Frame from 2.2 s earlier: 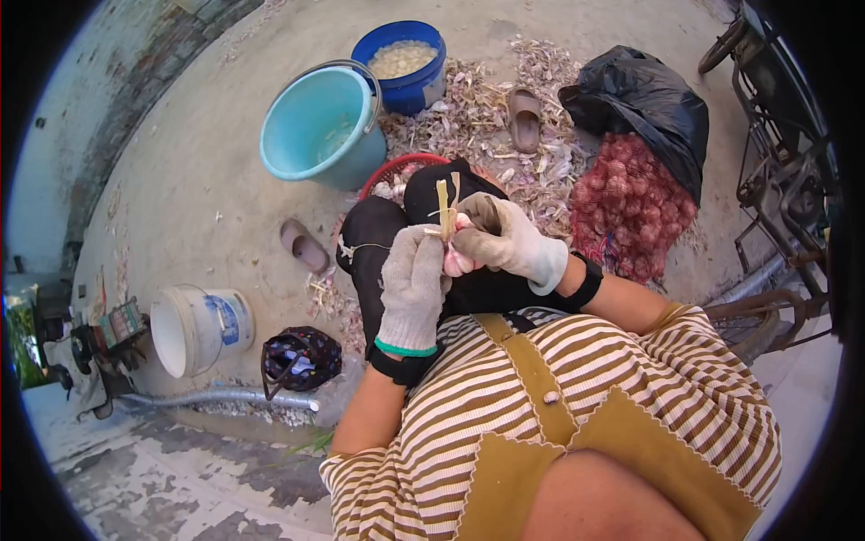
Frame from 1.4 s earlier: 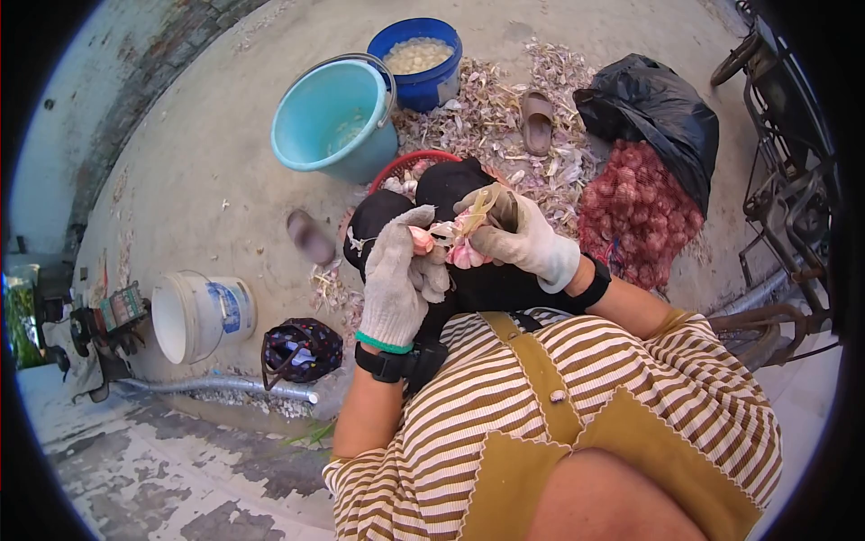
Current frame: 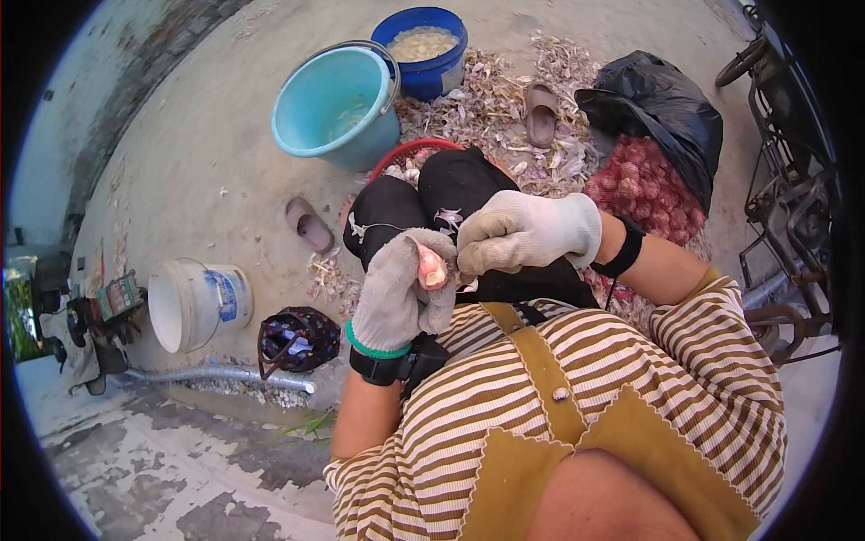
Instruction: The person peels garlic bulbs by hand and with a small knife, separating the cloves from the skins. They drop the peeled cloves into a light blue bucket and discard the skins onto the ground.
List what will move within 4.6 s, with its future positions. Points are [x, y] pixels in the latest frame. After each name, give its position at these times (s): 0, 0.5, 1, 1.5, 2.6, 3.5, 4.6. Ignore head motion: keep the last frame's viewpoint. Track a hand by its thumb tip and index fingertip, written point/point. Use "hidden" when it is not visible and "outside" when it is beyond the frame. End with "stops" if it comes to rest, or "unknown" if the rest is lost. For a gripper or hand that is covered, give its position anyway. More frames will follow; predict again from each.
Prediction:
small dark metal knife: [454, 252] [453, 234] [455, 229] [485, 220] [468, 215] [458, 216] hidden
plump garlic clove: [430, 266] [418, 241] [438, 236] [432, 245] [419, 231] [437, 233] [328, 112]
left hand: [408, 243]/[436, 235] [413, 247]/[424, 214] [447, 242]/[441, 211] [449, 257]/[440, 226] [432, 251]/[417, 204] [417, 226]/[441, 211] [296, 117]/[304, 127]
right hand: [467, 265]/[469, 276] [465, 245]/[466, 265] [477, 240]/[495, 216] [494, 218]/[510, 219] [481, 224]/[489, 226] [468, 231]/[473, 225] [552, 202]/[550, 207]

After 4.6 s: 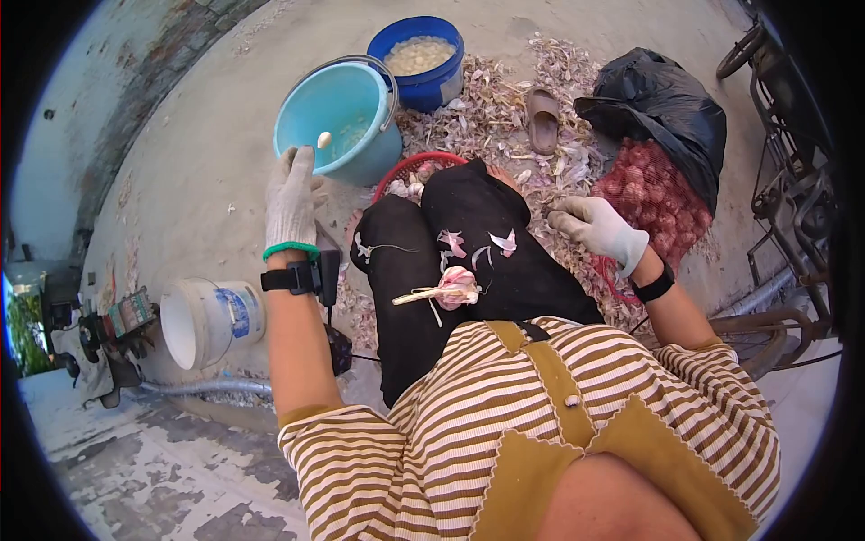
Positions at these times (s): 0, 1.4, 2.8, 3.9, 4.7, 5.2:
small dark metal knife: hidden hidden [491, 224] [488, 226] [468, 259] [491, 245]
garlic clove: hidden hidden [455, 253] [429, 252] [442, 266] [443, 273]
left hand: [293, 148]/[303, 154] [454, 261]/[445, 231] [467, 266]/[452, 227] [405, 245]/[410, 231] [429, 250]/[440, 239] [432, 256]/[444, 247]
right hand: [552, 219]/[551, 223] [463, 263]/[457, 240] [460, 249]/[462, 254] [470, 251]/[466, 254] [478, 279]/[483, 259] [487, 251]/[497, 271]

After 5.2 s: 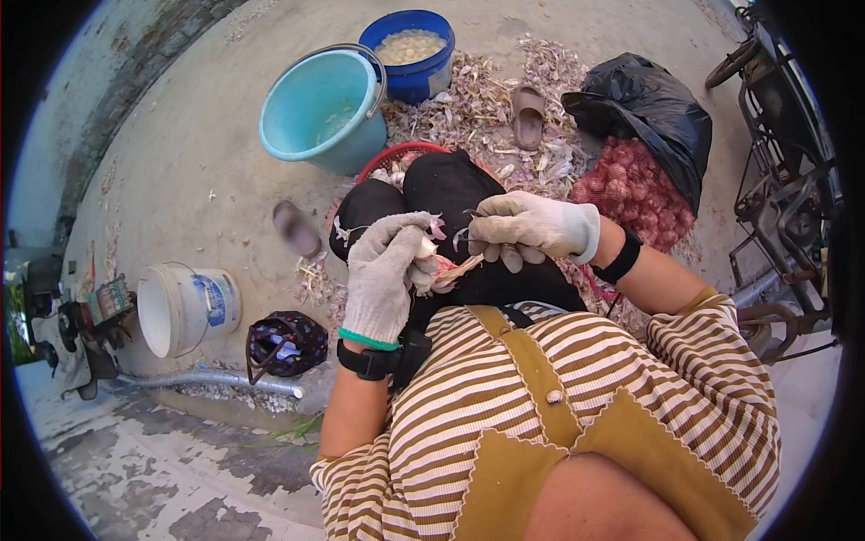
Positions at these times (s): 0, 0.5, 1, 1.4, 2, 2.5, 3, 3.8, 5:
small dark metal knife: [474, 220] [477, 246] [487, 229] [458, 243] [458, 256] [457, 214] [462, 186] [451, 213] [461, 217]
garlic clove: [424, 248] [448, 269] [416, 248] [425, 250] [432, 278] [439, 256] [412, 234] hidden [445, 252]
left hand: [414, 229]/[426, 221] [446, 257]/[448, 240] [406, 234]/[402, 211] [413, 234]/[415, 221] [426, 255]/[439, 247] [426, 243]/[438, 234] [394, 223]/[401, 208] [422, 237]/[417, 217] [429, 248]/[441, 252]
right hand: [470, 225]/[480, 248] [464, 203]/[463, 252] [481, 232]/[482, 250] [485, 261]/[468, 239] [487, 264]/[472, 257] [478, 229]/[468, 224] [458, 197]/[450, 221] [438, 237]/[450, 213] [455, 258]/[445, 245]

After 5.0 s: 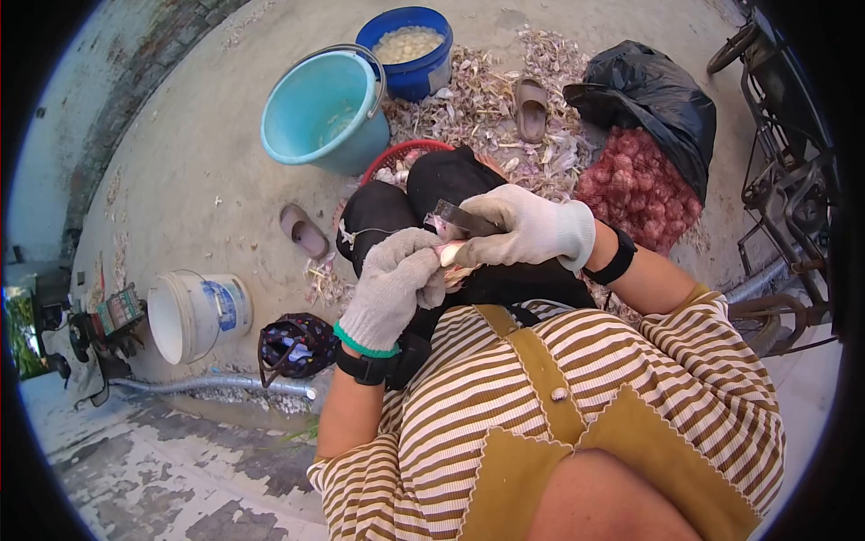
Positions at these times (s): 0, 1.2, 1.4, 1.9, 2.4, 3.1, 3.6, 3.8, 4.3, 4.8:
small dark metal knife: [464, 219] [456, 187] [479, 169] [513, 175] [475, 187] [476, 206] [458, 220] [458, 219] [457, 229] [464, 226]
garlic clove: [449, 254] [445, 230] [388, 183] hidden hidden hidden hidden hidden hidden hidden
slender garlic clove: hidden hidden hidden hidden [478, 215] [424, 213] [434, 220] [436, 221] [437, 225] [419, 230]
left hand: [433, 251]/[445, 255] [466, 247]/[448, 190] [400, 191]/[391, 169] [384, 189]/[387, 180] [474, 229]/[469, 188] [415, 204]/[420, 189] [418, 205]/[417, 197] [422, 208]/[420, 202] [430, 218]/[444, 202] [411, 232]/[421, 212]
right hand: [460, 261]/[449, 247] [446, 209]/[443, 234] [466, 173]/[465, 210] [494, 155]/[475, 200] [467, 179]/[443, 193] [472, 214]/[471, 216] [477, 236]/[476, 212] [477, 235]/[475, 214] [478, 240]/[464, 238] [487, 233]/[476, 242]

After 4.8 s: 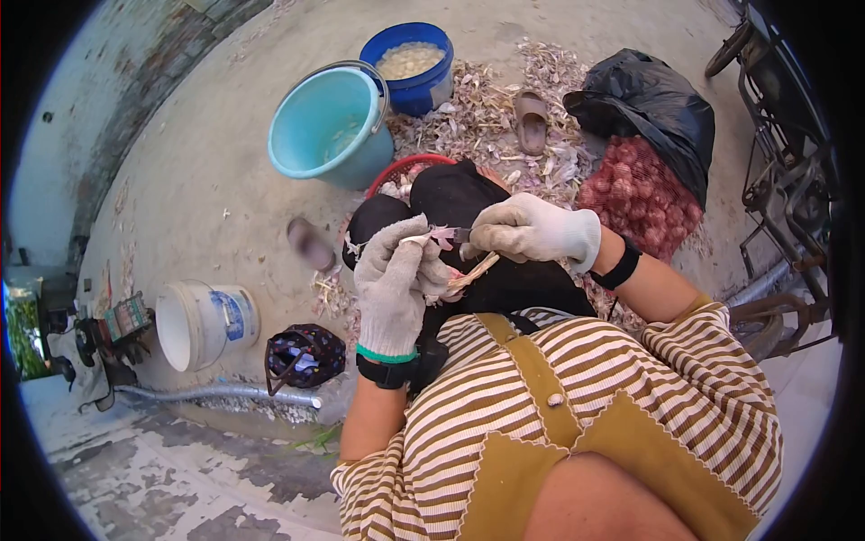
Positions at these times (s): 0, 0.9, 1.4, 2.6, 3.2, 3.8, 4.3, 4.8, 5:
small dark metal knife: [461, 235] [457, 256] [465, 250] [485, 215] [459, 232] [458, 223] [452, 230] [454, 235] [454, 242]
slender garlic clove: [418, 239] [437, 265] [448, 260] [433, 238] [432, 235] [433, 246] [426, 231] [437, 255] [433, 259]
left hand: [410, 242]/[420, 222] [434, 271]/[443, 244] [446, 269]/[454, 237] [424, 236]/[434, 220] [431, 236]/[430, 216] [420, 242]/[436, 225] [420, 233]/[420, 215] [425, 251]/[435, 235] [421, 254]/[431, 240]
right hand: [482, 242]/[473, 251] [472, 262]/[473, 255] [482, 255]/[482, 260] [495, 229]/[506, 222] [469, 245]/[482, 237] [475, 234]/[478, 231] [471, 246]/[485, 233] [467, 242]/[486, 234] [468, 250]/[470, 243]

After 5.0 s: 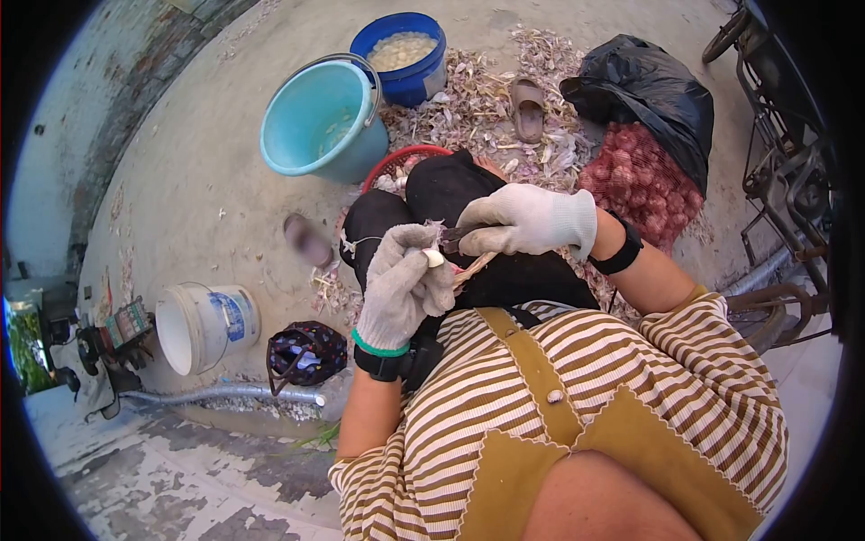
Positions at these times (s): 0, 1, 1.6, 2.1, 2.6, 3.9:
slender garlic clove: [431, 257] [436, 249] [442, 246] [438, 247] [423, 229] [442, 250]
left hand: [418, 252]/[429, 237] [446, 256]/[442, 227] [439, 249]/[443, 226] [438, 251]/[446, 227] [404, 220]/[419, 209] [443, 253]/[444, 231]
right hand: [467, 246]/[470, 238] [466, 238]/[466, 249] [473, 251]/[479, 257] [474, 248]/[481, 254] [474, 229]/[481, 243] [478, 247]/[499, 232]

